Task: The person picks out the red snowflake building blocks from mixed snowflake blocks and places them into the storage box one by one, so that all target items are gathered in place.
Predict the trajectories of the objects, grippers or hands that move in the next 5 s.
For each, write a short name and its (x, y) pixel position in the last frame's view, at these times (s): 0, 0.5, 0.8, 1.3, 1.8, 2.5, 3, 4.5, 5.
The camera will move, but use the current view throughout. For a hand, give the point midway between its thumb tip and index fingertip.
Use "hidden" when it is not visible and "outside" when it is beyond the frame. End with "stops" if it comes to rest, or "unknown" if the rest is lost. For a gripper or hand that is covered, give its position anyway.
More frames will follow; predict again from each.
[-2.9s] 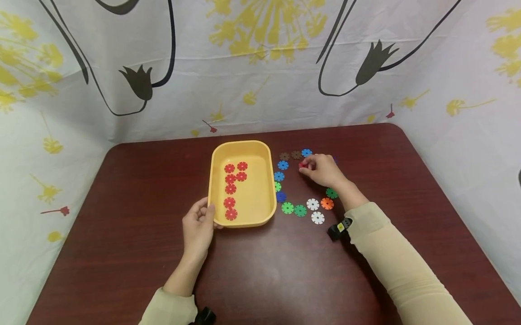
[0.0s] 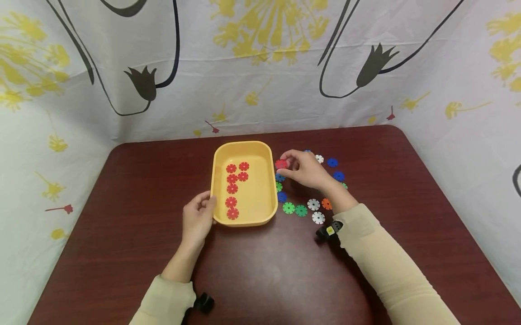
red snowflake block: (282, 164) (269, 167) (262, 168) (253, 168) (240, 173) (244, 187) stops
red snowflake block: hidden (317, 169) (317, 169) (317, 169) (317, 169) (317, 169) (317, 169) (317, 168) (308, 173)
right hand: (283, 167) (272, 169) (264, 170) (255, 170) (242, 175) (244, 183) (255, 164) (319, 166) (311, 175)

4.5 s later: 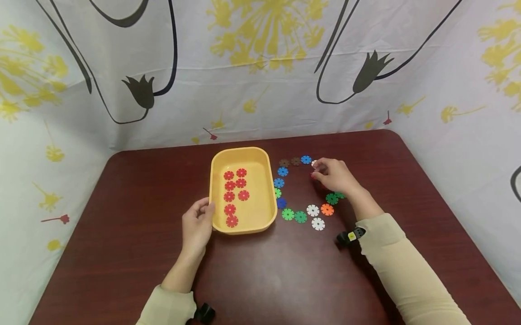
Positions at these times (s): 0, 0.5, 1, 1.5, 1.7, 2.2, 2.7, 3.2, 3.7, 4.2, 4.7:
red snowflake block: (316, 174) (306, 179) (306, 181) (305, 181) (304, 181) (303, 183) (294, 171) (287, 170) (276, 177) (264, 180) (252, 185)
right hand: (318, 172) (309, 180) (309, 182) (310, 182) (309, 182) (306, 185) (296, 173) (288, 174) (278, 179) (266, 182) (255, 189)

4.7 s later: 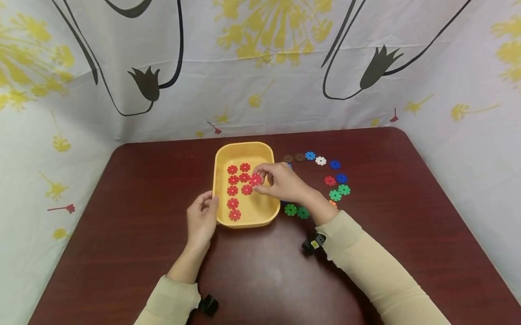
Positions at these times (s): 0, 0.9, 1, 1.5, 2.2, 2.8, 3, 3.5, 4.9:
red snowflake block: (256, 180) (247, 194) (247, 197) (245, 201) stops
right hand: (258, 184) (251, 199) (250, 201) (257, 179) (296, 167) (324, 170) (330, 177) (330, 186) (326, 182)

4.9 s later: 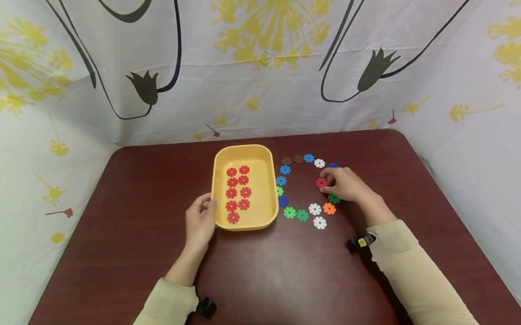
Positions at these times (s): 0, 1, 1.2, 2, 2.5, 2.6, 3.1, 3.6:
red snowflake block: (321, 182) (309, 174) (305, 172) (274, 177) (256, 188) (254, 189) (247, 196) (246, 207)
right hand: (325, 185) (311, 176) (307, 175) (276, 180) (259, 191) (257, 193) (250, 200) (251, 213)

